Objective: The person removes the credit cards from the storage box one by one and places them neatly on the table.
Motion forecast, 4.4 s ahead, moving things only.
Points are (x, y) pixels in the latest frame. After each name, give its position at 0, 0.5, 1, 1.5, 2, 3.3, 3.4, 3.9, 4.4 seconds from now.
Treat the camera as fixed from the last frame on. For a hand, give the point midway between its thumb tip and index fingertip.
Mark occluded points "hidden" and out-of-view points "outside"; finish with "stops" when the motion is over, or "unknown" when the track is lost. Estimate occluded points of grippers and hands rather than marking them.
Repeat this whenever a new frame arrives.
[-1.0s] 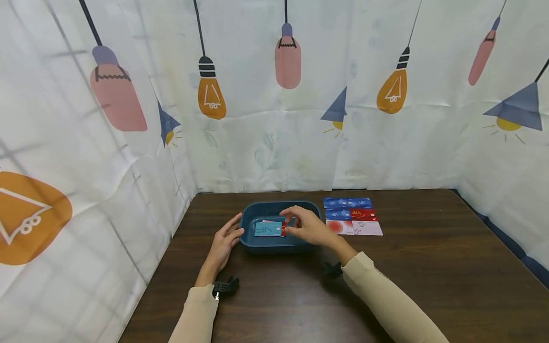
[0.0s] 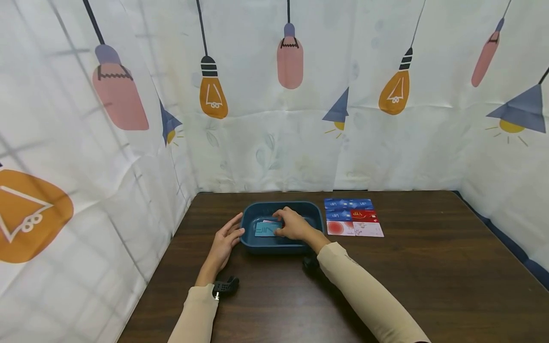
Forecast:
light blue VIP card: (269, 230) (269, 229) (269, 229) (268, 229) (268, 228) (266, 222) (265, 222) (268, 214) (277, 211)
right hand: (264, 227) (266, 229) (267, 231) (266, 230) (266, 229) (264, 218) (263, 218) (267, 210) (276, 208)

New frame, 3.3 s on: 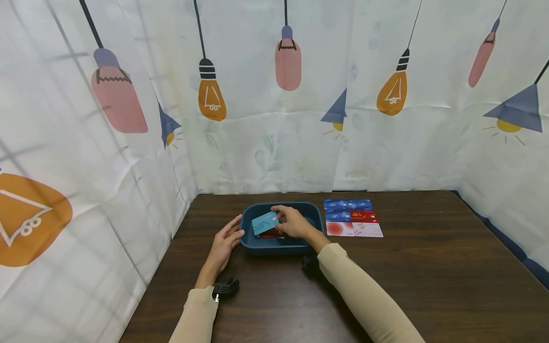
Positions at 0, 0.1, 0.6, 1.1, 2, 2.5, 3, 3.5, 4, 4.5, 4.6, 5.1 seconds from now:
light blue VIP card: (265, 223) (265, 223) (267, 215) (277, 212) (297, 219) (310, 222) (319, 223) (330, 224) (341, 224) (342, 231) (343, 232) (342, 240)
right hand: (263, 220) (263, 219) (266, 212) (276, 209) (299, 217) (313, 221) (322, 223) (331, 224) (343, 225) (346, 231) (346, 232) (344, 238)

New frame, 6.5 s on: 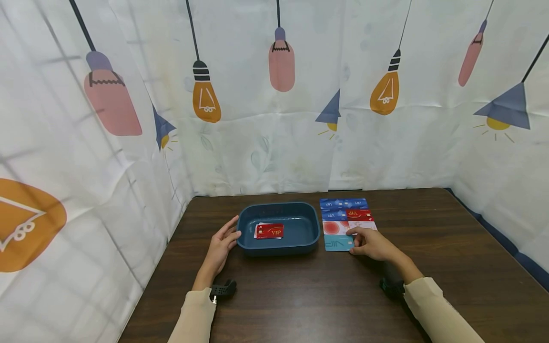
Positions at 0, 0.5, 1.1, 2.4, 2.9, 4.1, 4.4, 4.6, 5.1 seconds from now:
right hand: (341, 245) (342, 246) (341, 246) (341, 245) (331, 235) (269, 228) (265, 228) (265, 229) (266, 233)

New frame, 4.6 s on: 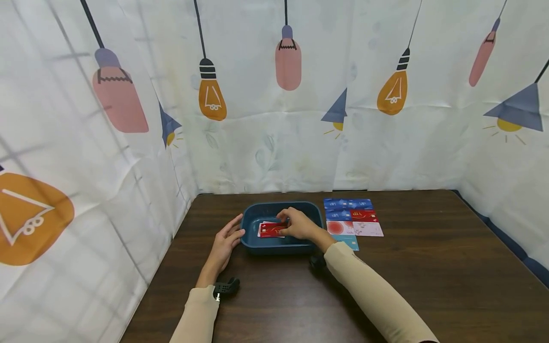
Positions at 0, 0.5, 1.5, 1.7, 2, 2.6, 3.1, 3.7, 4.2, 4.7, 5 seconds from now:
red VIP card: (274, 230) (273, 230) (274, 229) (273, 229) (272, 226) (271, 226) (270, 221) (277, 217) (285, 218) (294, 220) (299, 220)
right hand: (269, 228) (270, 232) (272, 232) (271, 231) (269, 228) (268, 225) (267, 220) (274, 216) (283, 218) (293, 220) (298, 220)

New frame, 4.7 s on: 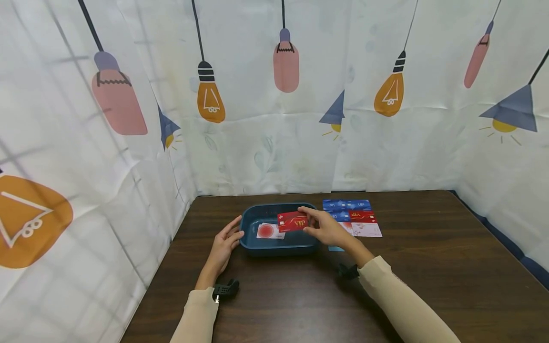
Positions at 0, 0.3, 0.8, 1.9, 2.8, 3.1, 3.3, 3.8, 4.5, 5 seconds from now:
red VIP card: (293, 221) (298, 221) (306, 223) (332, 223) (351, 227) (356, 230) (359, 232) (368, 237) (372, 241) (372, 244)
right hand: (292, 221) (297, 221) (306, 222) (332, 224) (352, 228) (358, 230) (361, 233) (369, 236) (373, 240) (374, 243)

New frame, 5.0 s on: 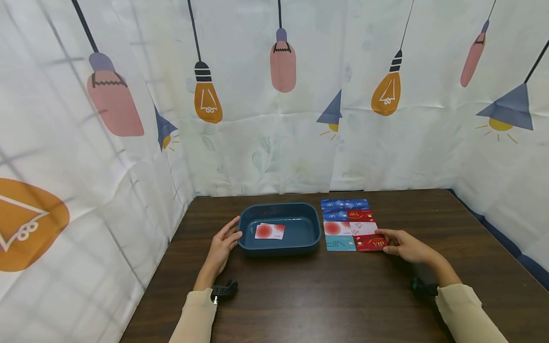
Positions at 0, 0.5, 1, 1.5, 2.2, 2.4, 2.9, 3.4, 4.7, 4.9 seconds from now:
right hand: (372, 242) (373, 245) (373, 246) (373, 247) (371, 247) (371, 247) (371, 247) (371, 245) (317, 232) (305, 231)

